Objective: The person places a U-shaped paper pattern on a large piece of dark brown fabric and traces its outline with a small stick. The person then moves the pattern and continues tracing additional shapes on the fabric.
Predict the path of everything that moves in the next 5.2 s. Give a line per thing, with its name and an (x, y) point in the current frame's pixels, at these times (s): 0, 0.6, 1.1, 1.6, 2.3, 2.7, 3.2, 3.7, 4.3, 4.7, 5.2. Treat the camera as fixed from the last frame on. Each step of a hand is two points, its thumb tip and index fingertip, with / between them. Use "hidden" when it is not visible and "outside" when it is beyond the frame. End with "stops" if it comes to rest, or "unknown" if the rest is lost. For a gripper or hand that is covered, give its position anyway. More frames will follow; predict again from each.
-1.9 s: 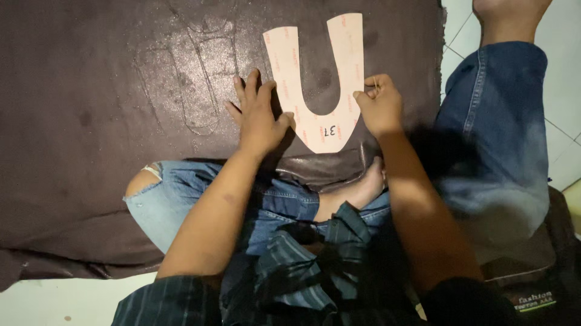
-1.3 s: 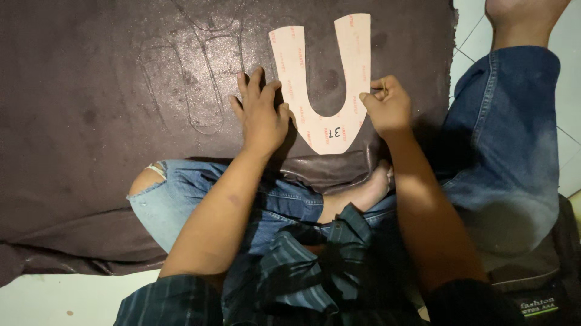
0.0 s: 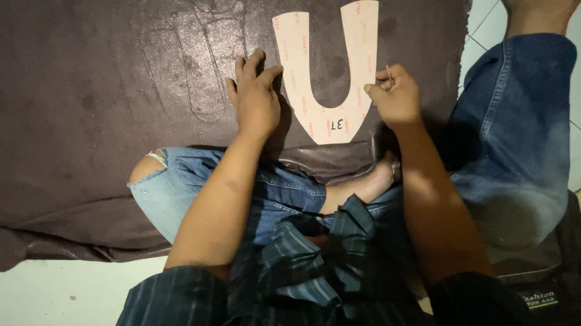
left hand: (266, 87)/(279, 71) (293, 95)/(283, 57) (299, 101)/(292, 60) (298, 100)/(292, 60) (298, 98)/(290, 58) (297, 97)/(289, 57) (296, 99)/(289, 58) (295, 99)/(288, 58) (295, 94)/(288, 59) (306, 109)/(298, 66) (314, 121)/(299, 66)
right hand: (369, 87)/(376, 78) (373, 87)/(380, 79) (377, 89)/(386, 81) (376, 88)/(385, 81) (375, 87)/(383, 81) (374, 85)/(382, 79) (374, 86)/(382, 80) (371, 86)/(379, 80) (368, 83)/(378, 78) (367, 81)/(381, 76) (370, 85)/(380, 59)

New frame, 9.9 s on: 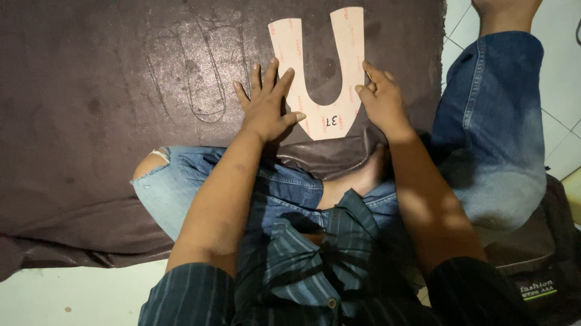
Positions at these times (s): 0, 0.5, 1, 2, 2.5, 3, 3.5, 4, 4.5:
small thin tracing stick: (369, 77) (370, 78) (369, 79) (313, 66) (311, 80) (336, 103) (345, 97) (350, 81) (349, 95)
right hand: (359, 89)/(366, 63) (360, 89)/(367, 63) (359, 90)/(366, 64) (318, 66)/(315, 62) (314, 84)/(313, 81) (337, 100)/(337, 99) (349, 92)/(349, 92) (359, 80)/(354, 82) (358, 91)/(354, 93)

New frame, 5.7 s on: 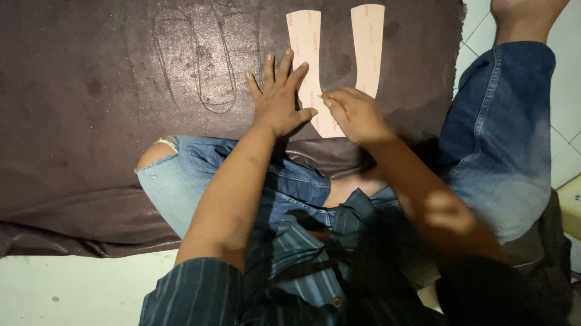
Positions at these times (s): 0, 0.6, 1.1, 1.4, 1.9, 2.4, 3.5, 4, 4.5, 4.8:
small thin tracing stick: (325, 98) (335, 103) (362, 56) (363, 49) (365, 40) (361, 72) (358, 11) (361, 45) (360, 23) (358, 12)
right hand: (331, 102)/(325, 95) (337, 107)/(337, 103) (372, 52)/(368, 58) (371, 45)/(368, 46) (364, 35)/(362, 37) (360, 65)/(359, 67) (360, 9)/(360, 8) (363, 39)/(361, 43) (363, 17)/(363, 21) (364, 7)/(361, 10)

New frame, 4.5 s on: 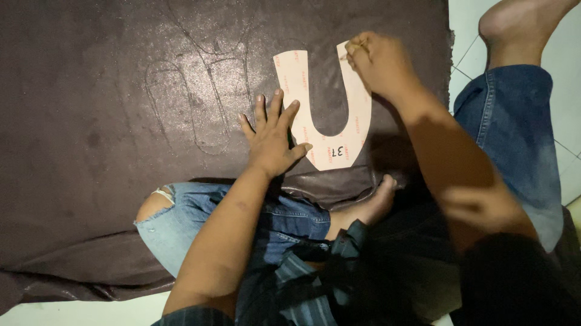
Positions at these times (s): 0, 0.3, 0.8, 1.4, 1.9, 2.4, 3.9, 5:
small thin tracing stick: (349, 54) (346, 44) (349, 43) (372, 38) (363, 40) (359, 41) (379, 50) (377, 109)
right hand: (351, 49)/(352, 51) (351, 39)/(349, 41) (356, 43)/(357, 40) (377, 35)/(376, 33) (365, 37)/(366, 34) (363, 39)/(364, 36) (383, 46)/(382, 45) (378, 112)/(377, 109)

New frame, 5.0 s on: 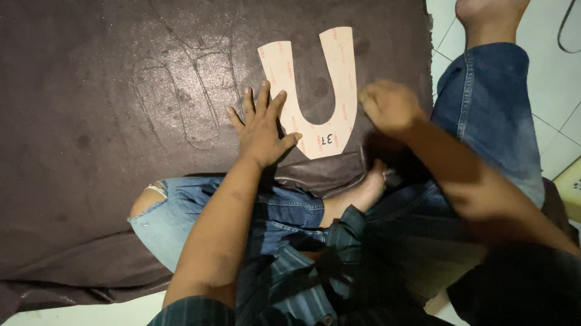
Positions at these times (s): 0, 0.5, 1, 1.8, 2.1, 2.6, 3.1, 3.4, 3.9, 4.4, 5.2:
small thin tracing stick: (363, 97) (360, 67) (363, 100) (357, 108) (356, 118) (345, 138) (339, 174) (357, 123) (356, 129) (347, 139) (329, 155)
left hand: (298, 139)/(282, 94) (298, 139)/(282, 94) (298, 139)/(281, 93) (298, 139)/(281, 93) (298, 138)/(282, 93) (298, 133)/(281, 93) (314, 158)/(286, 108) (318, 172)/(288, 108) stops
right hand: (364, 99)/(363, 97) (362, 70)/(361, 68) (368, 104)/(364, 102) (359, 112)/(358, 107) (359, 127)/(358, 121) (351, 148)/(346, 138) (344, 178)/(337, 170) (361, 130)/(359, 122) (356, 130)/(355, 126) (349, 139)/(347, 136) (332, 157)/(329, 152)

